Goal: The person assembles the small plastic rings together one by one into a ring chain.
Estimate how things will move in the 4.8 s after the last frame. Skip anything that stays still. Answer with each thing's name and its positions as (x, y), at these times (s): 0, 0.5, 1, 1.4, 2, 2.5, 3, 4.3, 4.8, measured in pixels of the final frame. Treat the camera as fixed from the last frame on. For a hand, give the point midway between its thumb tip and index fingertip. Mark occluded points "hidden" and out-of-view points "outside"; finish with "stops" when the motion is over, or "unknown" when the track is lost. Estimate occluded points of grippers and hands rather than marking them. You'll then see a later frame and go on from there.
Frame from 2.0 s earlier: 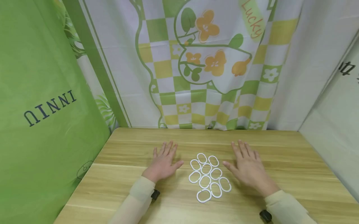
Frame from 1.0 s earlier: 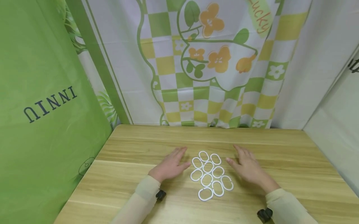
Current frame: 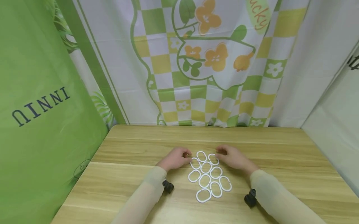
white plastic ring: (195, 164) (195, 164) (192, 164) (193, 160) (196, 157) (199, 155) (199, 156) (192, 155) (189, 153)
white plastic ring: (213, 159) (213, 159) (214, 161) (214, 157) (209, 157) (206, 156) (205, 155) (194, 147) (193, 146)
left hand: (195, 158) (196, 160) (196, 159) (197, 153) (198, 151) (198, 153) (198, 154) (192, 147) (190, 146)
right hand: (218, 151) (213, 154) (215, 154) (215, 151) (211, 151) (209, 150) (210, 149) (202, 147) (201, 150)

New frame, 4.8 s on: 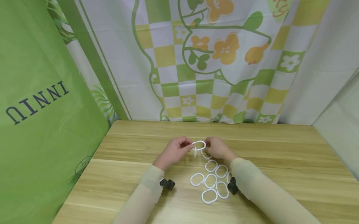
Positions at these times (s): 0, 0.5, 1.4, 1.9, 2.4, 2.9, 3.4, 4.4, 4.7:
white plastic ring: (195, 152) (197, 153) (199, 159) (201, 160) (201, 160) (201, 160) (194, 160) stops
white plastic ring: (199, 146) (200, 148) (203, 151) (206, 154) (205, 154) (200, 155) (192, 151) hidden hidden
white plastic ring: (206, 153) (208, 156) (212, 148) (210, 151) (209, 154) (209, 149) (204, 150) stops
left hand: (196, 145) (197, 147) (200, 150) (203, 151) (203, 151) (203, 153) (202, 150) stops
right hand: (207, 148) (208, 150) (215, 142) (212, 145) (212, 147) (213, 143) (211, 148) (217, 164) (217, 163)

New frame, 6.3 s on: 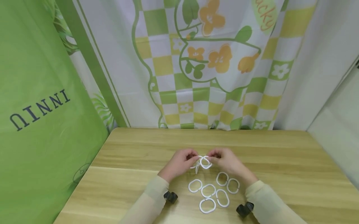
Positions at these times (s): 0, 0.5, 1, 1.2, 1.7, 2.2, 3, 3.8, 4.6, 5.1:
white plastic ring: (194, 165) (194, 165) (197, 173) (197, 176) (193, 174) stops
white plastic ring: (204, 161) (204, 162) (198, 163) (197, 162) (194, 164) (194, 164) (195, 164) stops
white plastic ring: (222, 179) (222, 179) (222, 179) (222, 179) (222, 179) (222, 179) (223, 180) (218, 172) (214, 158) (216, 158)
right hand: (209, 158) (210, 159) (211, 153) (210, 153) (208, 157) (216, 162) (224, 174) (220, 166) (219, 158) (221, 153)

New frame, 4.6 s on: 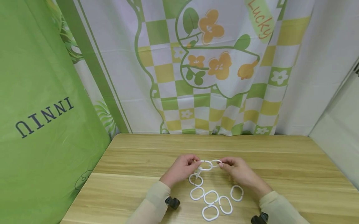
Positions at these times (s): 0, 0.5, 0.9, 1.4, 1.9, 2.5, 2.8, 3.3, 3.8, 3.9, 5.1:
white plastic ring: (199, 171) (199, 172) (199, 171) (202, 172) (204, 173) (204, 174) (204, 177) stops
white plastic ring: (205, 166) (205, 166) (205, 165) (208, 168) (208, 169) (209, 169) (205, 173) stops
white plastic ring: (216, 164) (217, 163) (218, 161) (211, 167) (211, 168) (211, 166) (211, 164) (208, 163) stops
left hand: (203, 163) (203, 163) (203, 162) (206, 165) (206, 165) (206, 167) (205, 170) (205, 166) stops
right hand: (220, 163) (222, 158) (223, 157) (216, 161) (216, 162) (216, 161) (217, 160) (216, 162) (218, 165) (221, 166) (237, 185)

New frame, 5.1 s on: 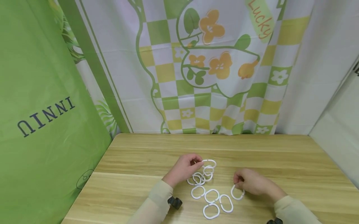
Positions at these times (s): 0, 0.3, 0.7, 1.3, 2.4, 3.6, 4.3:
white plastic ring: (238, 192) (233, 186) (228, 179) (222, 166) (223, 166) (216, 169) (217, 170)
right hand: (237, 184) (235, 179) (230, 174) (227, 166) (228, 161) (221, 164) (221, 165)

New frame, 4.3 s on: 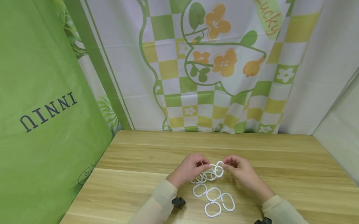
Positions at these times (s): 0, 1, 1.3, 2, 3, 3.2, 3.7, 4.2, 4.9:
white plastic ring: (211, 174) (210, 174) (209, 174) (204, 170) (206, 172) (210, 172) (211, 170) (210, 174) hidden
white plastic ring: (215, 169) (209, 170) (202, 168) (202, 165) (205, 168) (208, 167) (208, 166) (206, 170) hidden
white plastic ring: (219, 169) (216, 162) (215, 165) (209, 161) (210, 162) (210, 162) (210, 162) (209, 166) (213, 171)
white plastic ring: (228, 202) (228, 202) (228, 202) (228, 202) (228, 202) (227, 198) (226, 181) (219, 170) (216, 171)
left hand: (213, 166) (212, 161) (211, 163) (207, 158) (207, 160) (207, 160) (207, 160) (207, 164) (210, 167)
right hand: (223, 164) (224, 162) (222, 164) (220, 180) (226, 192) (225, 188) (227, 172) (223, 162) (221, 164)

